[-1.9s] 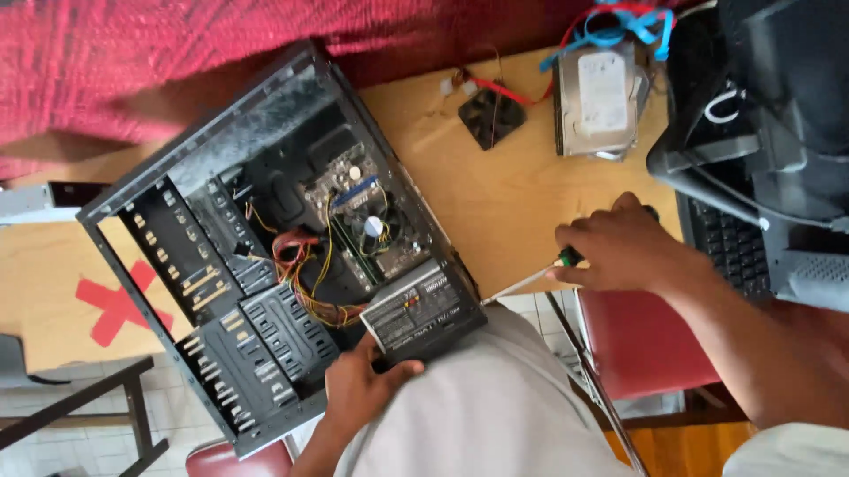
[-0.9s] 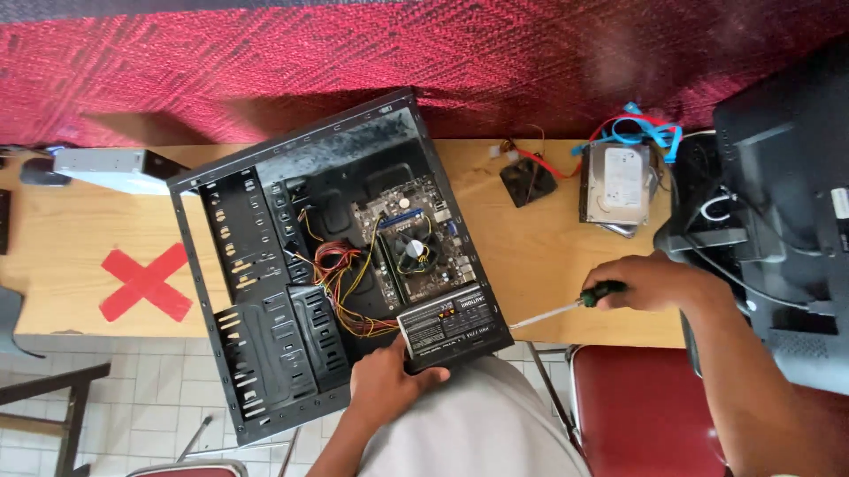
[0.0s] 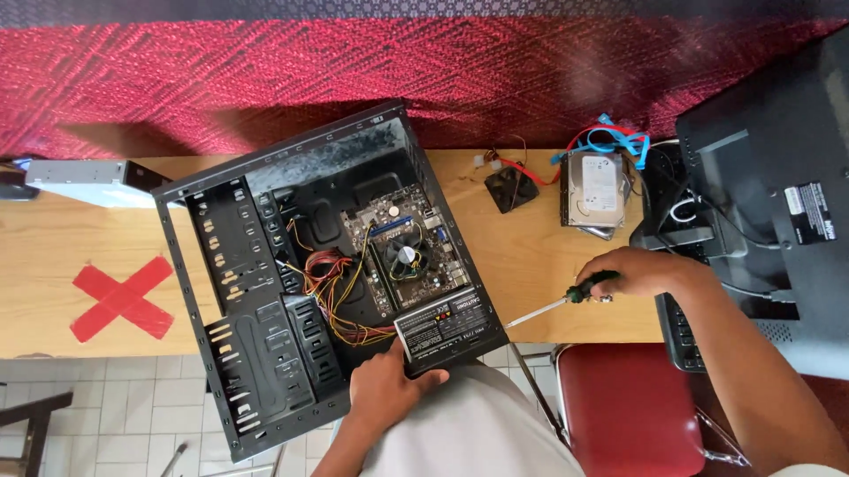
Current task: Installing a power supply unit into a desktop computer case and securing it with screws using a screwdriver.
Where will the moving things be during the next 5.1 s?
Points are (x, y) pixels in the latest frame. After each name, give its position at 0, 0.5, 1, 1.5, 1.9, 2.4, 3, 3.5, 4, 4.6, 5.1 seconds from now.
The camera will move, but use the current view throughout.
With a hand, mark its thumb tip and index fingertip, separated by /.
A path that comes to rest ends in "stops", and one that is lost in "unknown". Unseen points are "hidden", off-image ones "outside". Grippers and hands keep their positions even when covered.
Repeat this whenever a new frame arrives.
right hand: (594, 293)/(579, 287) (609, 301)/(598, 280) (607, 298)/(592, 284) (614, 308)/(583, 278) (623, 291)/(605, 279) (615, 296)/(594, 289) (611, 304)/(606, 277) (609, 297)/(605, 277) (596, 290)/(586, 275) (609, 295)/(600, 274) (597, 290)/(594, 284)

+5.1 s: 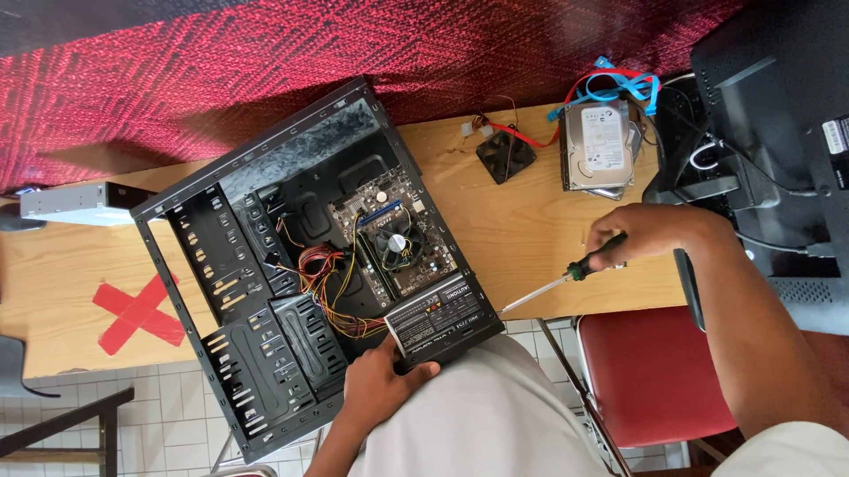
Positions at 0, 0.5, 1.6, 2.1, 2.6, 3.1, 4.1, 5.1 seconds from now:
right hand: (596, 266)/(594, 258) (610, 272)/(600, 246) (617, 278)/(598, 247) (613, 272)/(606, 249) (599, 260)/(604, 266) (615, 275)/(599, 260) (621, 281)/(600, 264) (629, 280)/(597, 250)

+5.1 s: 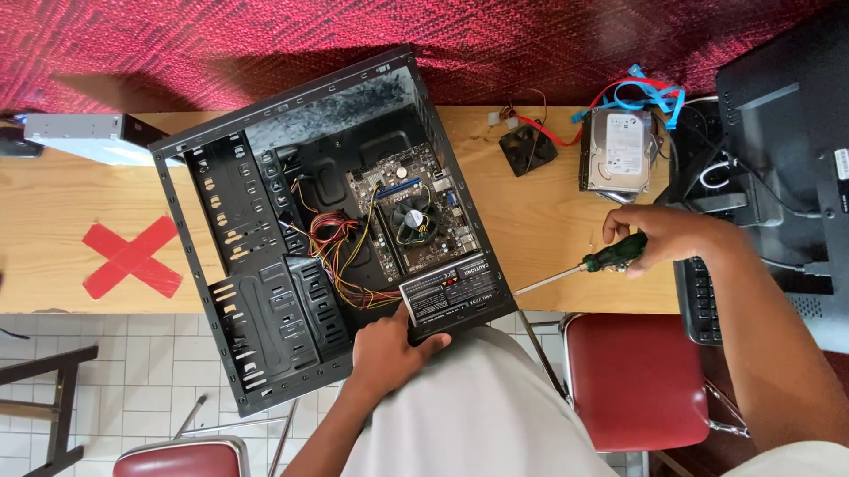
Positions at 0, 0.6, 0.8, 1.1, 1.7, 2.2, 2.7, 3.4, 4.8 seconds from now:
right hand: (637, 276)/(609, 246) (629, 261)/(618, 250) (619, 255)/(613, 255) (629, 269)/(601, 243) (628, 253)/(622, 231) (655, 216)/(631, 207) (661, 222)/(647, 216) (670, 228)/(654, 206) (686, 237)/(669, 219)

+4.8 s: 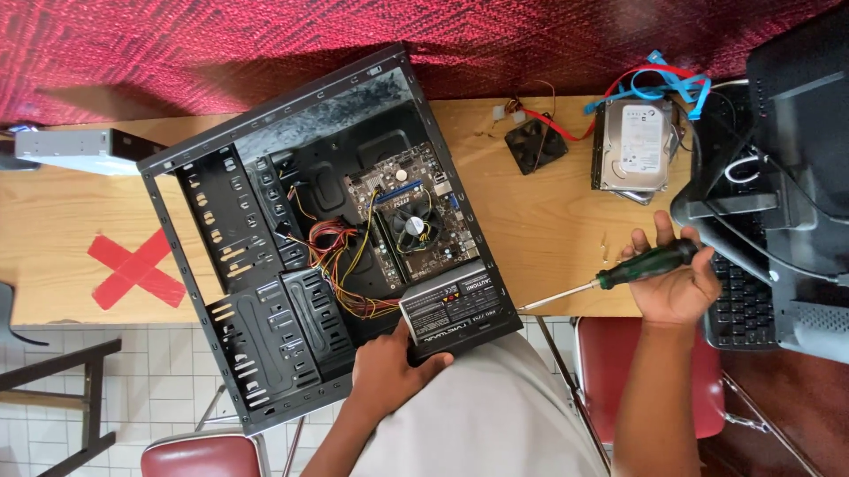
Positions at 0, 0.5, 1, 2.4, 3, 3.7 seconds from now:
right hand: (706, 251)/(688, 231) (666, 253)/(659, 248) (655, 278)/(636, 257) (641, 281)/(634, 266) (650, 292)/(616, 263) (642, 278)/(628, 264)

